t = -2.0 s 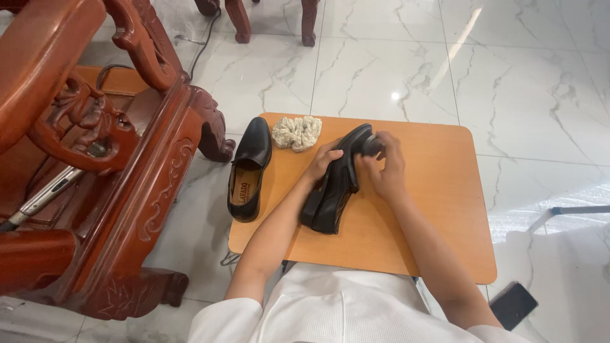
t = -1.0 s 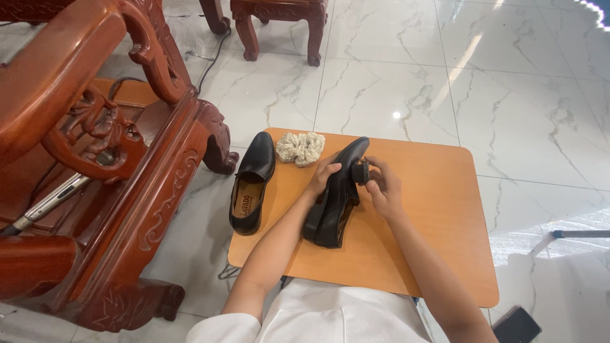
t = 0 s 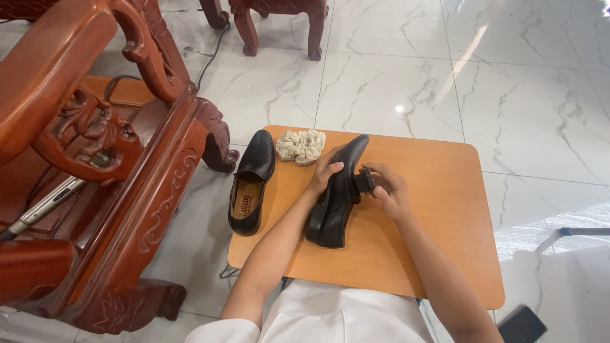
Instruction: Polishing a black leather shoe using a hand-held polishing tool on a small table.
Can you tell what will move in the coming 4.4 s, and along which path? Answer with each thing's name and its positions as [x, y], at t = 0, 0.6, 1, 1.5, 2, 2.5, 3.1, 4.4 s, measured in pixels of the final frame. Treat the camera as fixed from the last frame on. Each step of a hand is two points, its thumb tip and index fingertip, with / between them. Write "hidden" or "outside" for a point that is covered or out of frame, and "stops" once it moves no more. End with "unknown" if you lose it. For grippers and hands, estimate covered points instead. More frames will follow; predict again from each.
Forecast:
black leather loafer: [337, 192] [336, 190] [335, 189] [336, 189] [334, 195] [337, 196] [345, 205] [338, 201]
dark oval shoe-polishing sponge: [365, 181] [361, 176] [359, 181] [359, 181] [360, 179] [367, 170] [375, 169] [364, 180]
left hand: [342, 161]/[351, 143] [340, 158]/[348, 142] [337, 159]/[343, 143] [342, 157]/[345, 147] [345, 161]/[348, 150] [346, 161]/[356, 145] [357, 166]/[364, 154] [353, 164]/[359, 153]
right hand: [375, 185]/[364, 162] [369, 177]/[362, 163] [368, 183]/[360, 167] [368, 180]/[360, 169] [365, 190]/[366, 165] [368, 179]/[374, 158] [364, 187]/[382, 150] [358, 197]/[366, 161]

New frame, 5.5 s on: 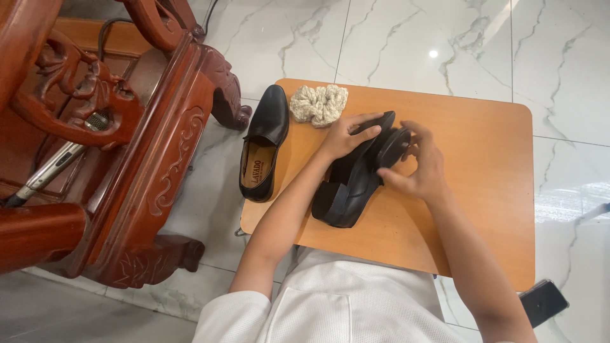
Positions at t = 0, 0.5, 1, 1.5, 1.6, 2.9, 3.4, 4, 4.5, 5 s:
dark oval shoe-polishing sponge: [393, 149] [388, 153] [401, 142] [380, 165] [390, 155] [407, 142] [386, 158] [406, 141] [401, 144] [381, 165]
right hand: [377, 172]/[408, 118] [375, 175]/[401, 127] [389, 151]/[410, 121] [365, 185]/[384, 139] [375, 170]/[399, 130] [392, 149]/[424, 141] [374, 176]/[401, 157] [394, 145]/[420, 142] [388, 154]/[411, 147] [364, 181]/[394, 163]

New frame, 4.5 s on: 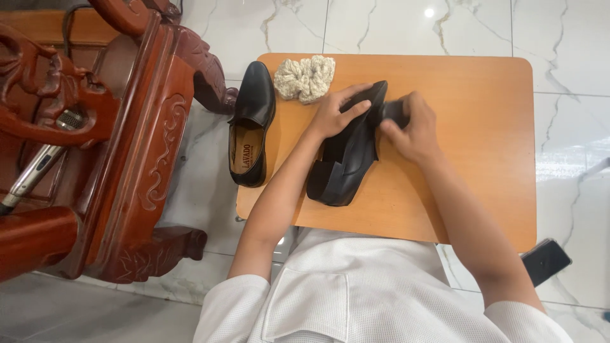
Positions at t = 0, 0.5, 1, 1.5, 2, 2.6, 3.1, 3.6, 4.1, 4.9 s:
dark oval shoe-polishing sponge: [396, 112] [376, 136] [391, 116] [404, 110] [403, 115] [410, 112] stops
right hand: [381, 123]/[405, 114] [357, 155]/[387, 133] [374, 130]/[403, 110] [388, 115]/[421, 105] [394, 112]/[406, 112] [410, 290]/[384, 290] [433, 301]/[415, 306] [433, 265]/[424, 302] [442, 277]/[374, 272] [414, 264]/[441, 269]

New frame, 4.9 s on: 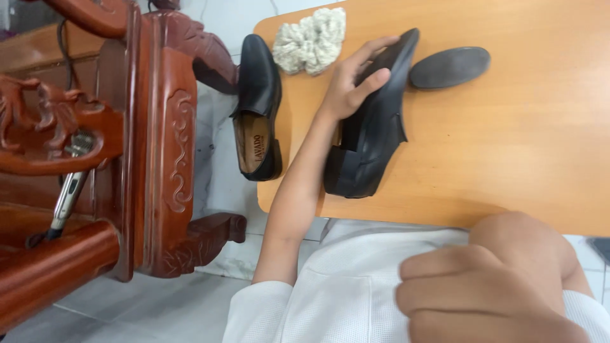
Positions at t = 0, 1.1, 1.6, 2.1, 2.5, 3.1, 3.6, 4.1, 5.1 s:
black leather loafer: [373, 120] [370, 120] [369, 119] [369, 119] [367, 122] [361, 128] [365, 137] [363, 128] [357, 128]
dark oval shoe-polishing sponge: [449, 68] [449, 68] [449, 68] [449, 68] [449, 68] [436, 68] [426, 82] [423, 63] [428, 56]
left hand: [386, 70]/[395, 41] [385, 63]/[394, 34] [387, 60]/[393, 26] [387, 63]/[391, 28] [382, 67]/[389, 38] [383, 74]/[391, 36] [393, 85]/[402, 39] [372, 80]/[396, 44] [364, 77]/[399, 32]

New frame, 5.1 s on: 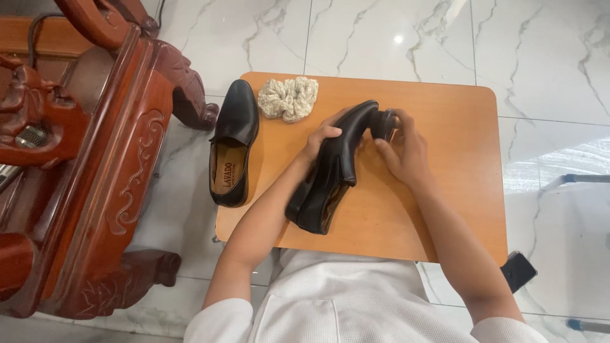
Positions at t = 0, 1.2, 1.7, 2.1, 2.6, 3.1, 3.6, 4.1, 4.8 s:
dark oval shoe-polishing sponge: [384, 125] [378, 127] [381, 127] [371, 135] [377, 131] [383, 129] [391, 123] [384, 127] [385, 124]
left hand: [343, 128]/[369, 103] [347, 128]/[368, 108] [349, 130]/[369, 107] [351, 128]/[370, 107] [345, 124]/[362, 114] [346, 126]/[360, 113] [350, 130]/[368, 115] [346, 124]/[364, 111] [346, 125]/[363, 112]
right hand: [374, 142]/[393, 109] [367, 144]/[389, 112] [373, 142]/[393, 111] [362, 153]/[381, 119] [367, 151]/[388, 116] [371, 141]/[387, 111] [382, 136]/[398, 106] [375, 140]/[393, 108] [376, 134]/[393, 104]

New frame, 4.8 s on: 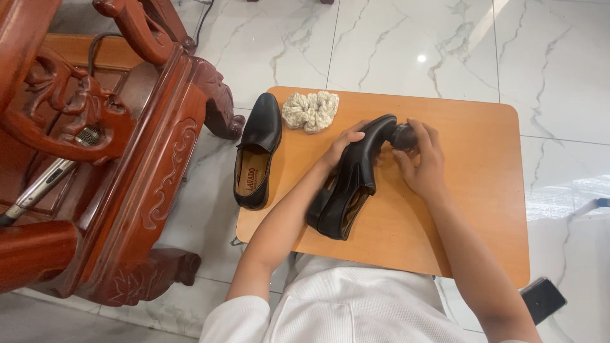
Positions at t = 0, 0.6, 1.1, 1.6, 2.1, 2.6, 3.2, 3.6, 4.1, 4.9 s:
dark oval shoe-polishing sponge: [403, 137] [382, 150] [409, 136] [384, 151] [405, 139] [405, 139] [386, 151] [386, 153] [388, 150] [401, 131]
left hand: [365, 137]/[381, 125] [360, 131]/[376, 120] [366, 150]/[380, 132] [369, 143]/[381, 123] stops
right hand: [394, 147]/[410, 119] [372, 165]/[387, 132] [393, 146]/[415, 117] [373, 167]/[385, 132] [392, 151]/[409, 120] [394, 152]/[409, 122] [376, 165]/[387, 133] [375, 170]/[386, 135] [386, 163]/[392, 129] [397, 147]/[410, 124]

